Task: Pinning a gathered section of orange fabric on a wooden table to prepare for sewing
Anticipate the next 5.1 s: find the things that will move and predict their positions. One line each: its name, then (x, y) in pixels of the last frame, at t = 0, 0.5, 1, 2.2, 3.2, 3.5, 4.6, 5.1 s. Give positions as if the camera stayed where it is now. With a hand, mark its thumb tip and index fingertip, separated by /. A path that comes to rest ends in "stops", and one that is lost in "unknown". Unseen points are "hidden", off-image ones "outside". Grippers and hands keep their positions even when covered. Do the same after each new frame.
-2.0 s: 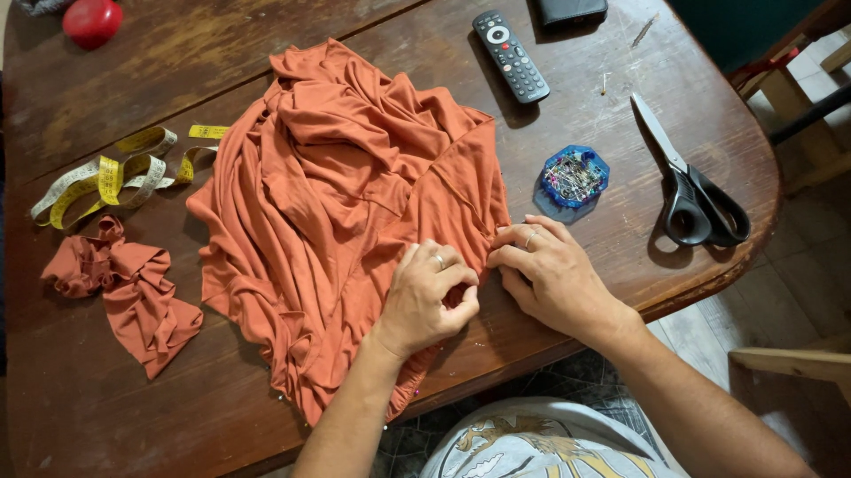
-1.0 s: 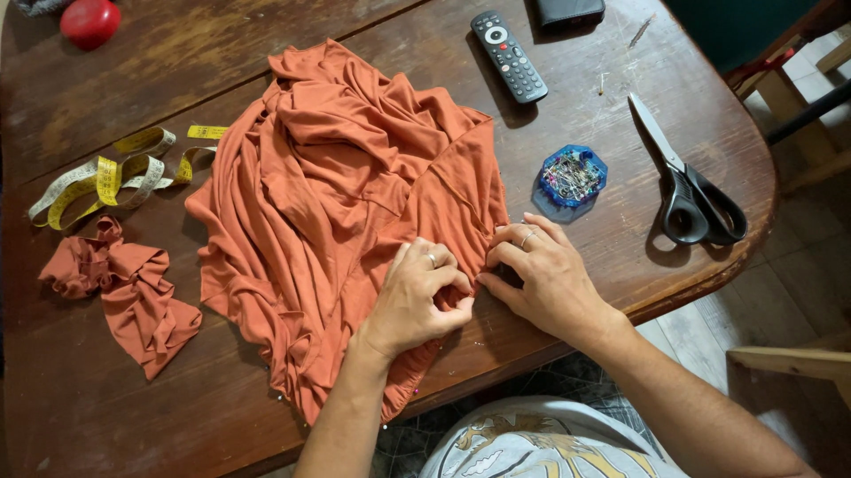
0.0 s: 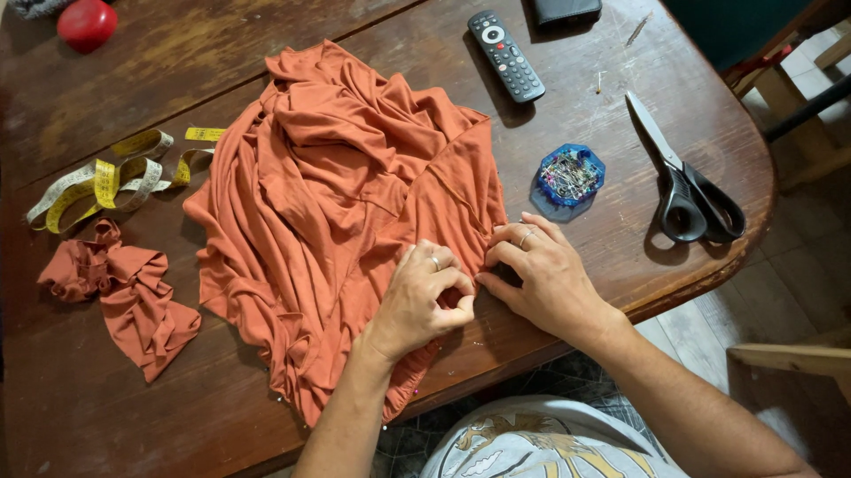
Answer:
left hand: (469, 295)/(467, 295) (467, 294)/(465, 290) (394, 239)/(375, 230) (460, 284)/(469, 280) (481, 293)/(478, 287) (481, 293)/(478, 287) (475, 297)/(477, 290) (472, 299)/(473, 292)
right hand: (481, 275)/(490, 263) (480, 283)/(492, 264) (480, 282)/(493, 265) (481, 283)/(492, 264) (529, 257)/(492, 229) (529, 257)/(492, 228) (566, 199)/(555, 189) (550, 175)/(567, 168)

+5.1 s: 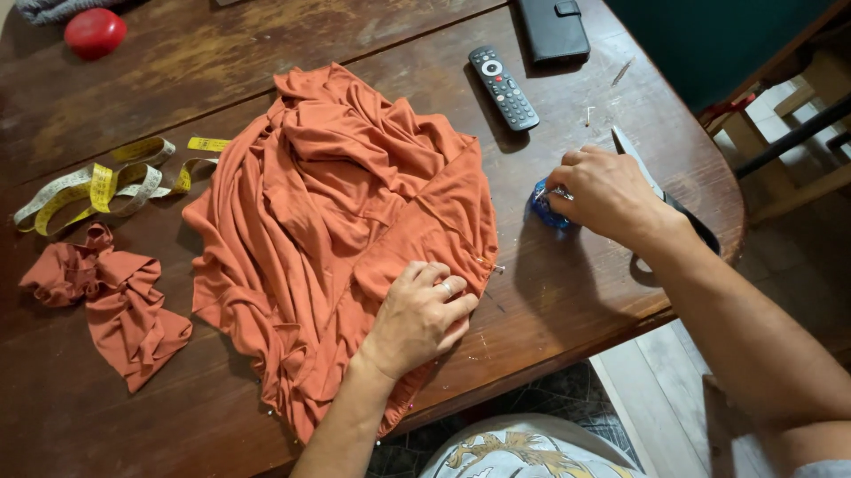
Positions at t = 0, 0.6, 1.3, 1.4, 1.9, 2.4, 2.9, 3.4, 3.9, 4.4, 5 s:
sewing pin: hidden hidden (569, 176) (566, 178) (478, 264) (480, 264) (479, 265) (480, 267) (474, 286) (472, 291) (489, 312)
right hand: (544, 198)/(559, 192) (545, 201)/(558, 191) (578, 177)/(563, 166) (579, 177)/(563, 172) (484, 279)/(479, 272) (490, 271)/(482, 269) (486, 266)/(483, 261) (485, 269)/(481, 263) (480, 288)/(474, 282) (477, 293)/(473, 285) (491, 318)/(491, 316)

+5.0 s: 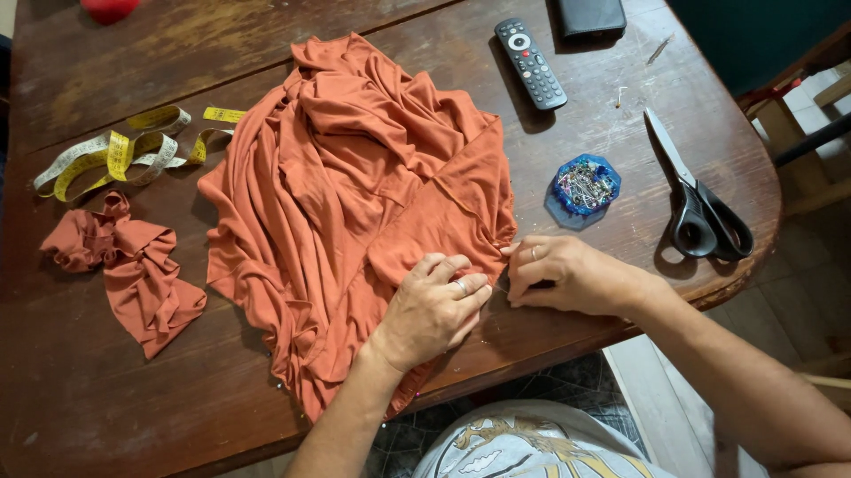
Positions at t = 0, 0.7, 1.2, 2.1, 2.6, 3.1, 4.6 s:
sewing pin: (505, 296) (494, 290) (492, 289) stops
left hand: (485, 300)/(489, 292) (476, 312)/(485, 291) stops
right hand: (508, 302)/(507, 300) (509, 304)/(512, 303) (504, 303)/(508, 301) (504, 300)/(508, 298) (500, 300)/(504, 296) (499, 299)/(504, 297) (508, 285)/(508, 278)

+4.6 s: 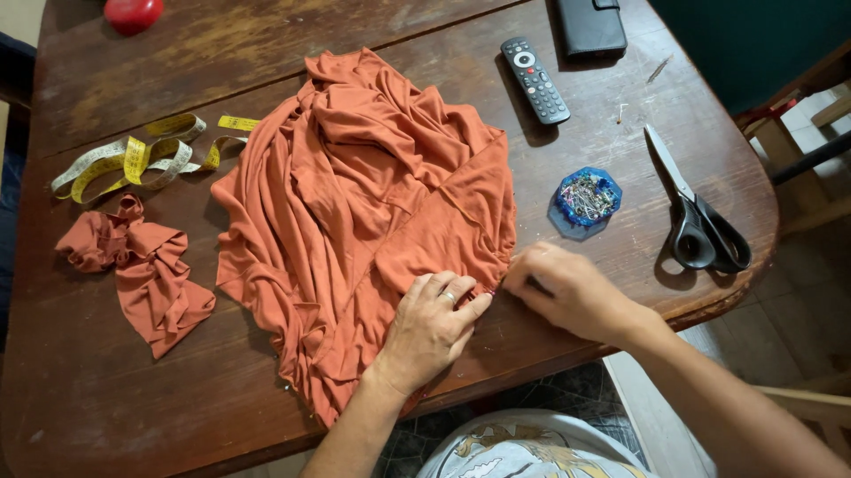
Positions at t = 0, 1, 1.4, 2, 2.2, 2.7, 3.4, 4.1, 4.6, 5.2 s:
large orange fabric garment: (366, 222) (353, 220) (319, 221) (306, 234) (308, 231) (282, 245) (303, 236) (238, 134) (265, 137) (299, 140)
left hand: (478, 319)/(484, 301) (458, 272)/(459, 263) (326, 264)/(334, 254) (273, 301)/(277, 292) (274, 303)/(280, 293) (230, 320)/(244, 308) (265, 316)/(266, 309) outside/(77, 2) unknown
right hand: (512, 293)/(513, 285) (532, 251)/(517, 212) (446, 206)/(420, 168) (407, 211)/(417, 179) (420, 211)/(428, 195) (239, 140)/(197, 130) (373, 197)/(363, 179) unknown

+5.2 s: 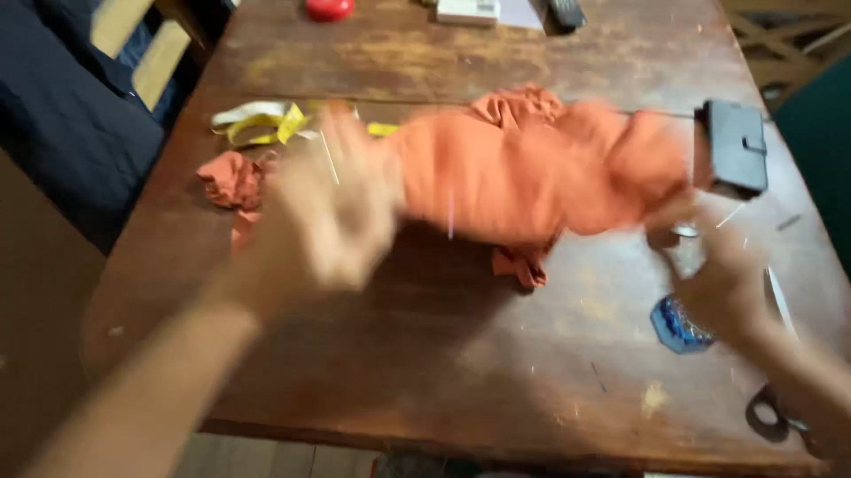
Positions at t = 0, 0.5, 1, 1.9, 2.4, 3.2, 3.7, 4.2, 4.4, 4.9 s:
large orange fabric garment: (512, 170) (490, 249) (514, 219) (527, 251) (531, 260) (529, 269) stops
left hand: (390, 201)/(368, 220) (450, 414)/(447, 405) (430, 313)/(436, 306) (551, 458)/(526, 430) (539, 372)/(557, 369) (546, 394)/(547, 398) (552, 399)/(552, 405) (541, 392)/(556, 393) stops
right hand: (648, 251)/(643, 246) (609, 342)/(606, 321) (632, 249)/(632, 244) (657, 350)/(639, 331) (587, 371)/(579, 361) (588, 387)/(571, 381) (585, 389)/(571, 386) (559, 385)/(571, 380) stops

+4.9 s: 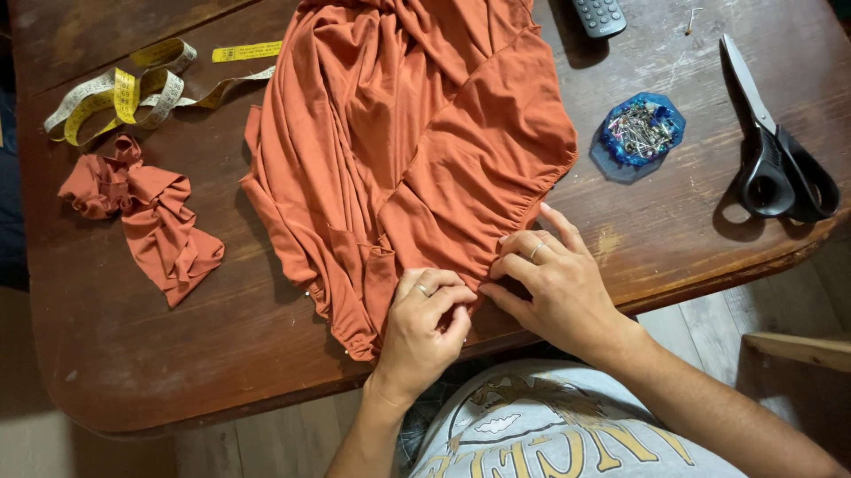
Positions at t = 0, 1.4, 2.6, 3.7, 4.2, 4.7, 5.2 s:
large orange fabric garment: (407, 163) (403, 147) (396, 154) (387, 170) stops
left hand: (461, 298)/(473, 297) (471, 321)/(486, 302) (454, 326)/(482, 303) (447, 325)/(473, 304) (449, 325)/(472, 304) stops
right hand: (481, 283)/(496, 270) (487, 277)/(501, 272) (626, 139)/(624, 134) (495, 300)/(496, 296) (496, 300)/(493, 297) (505, 319)/(494, 311) (503, 315)/(496, 312)

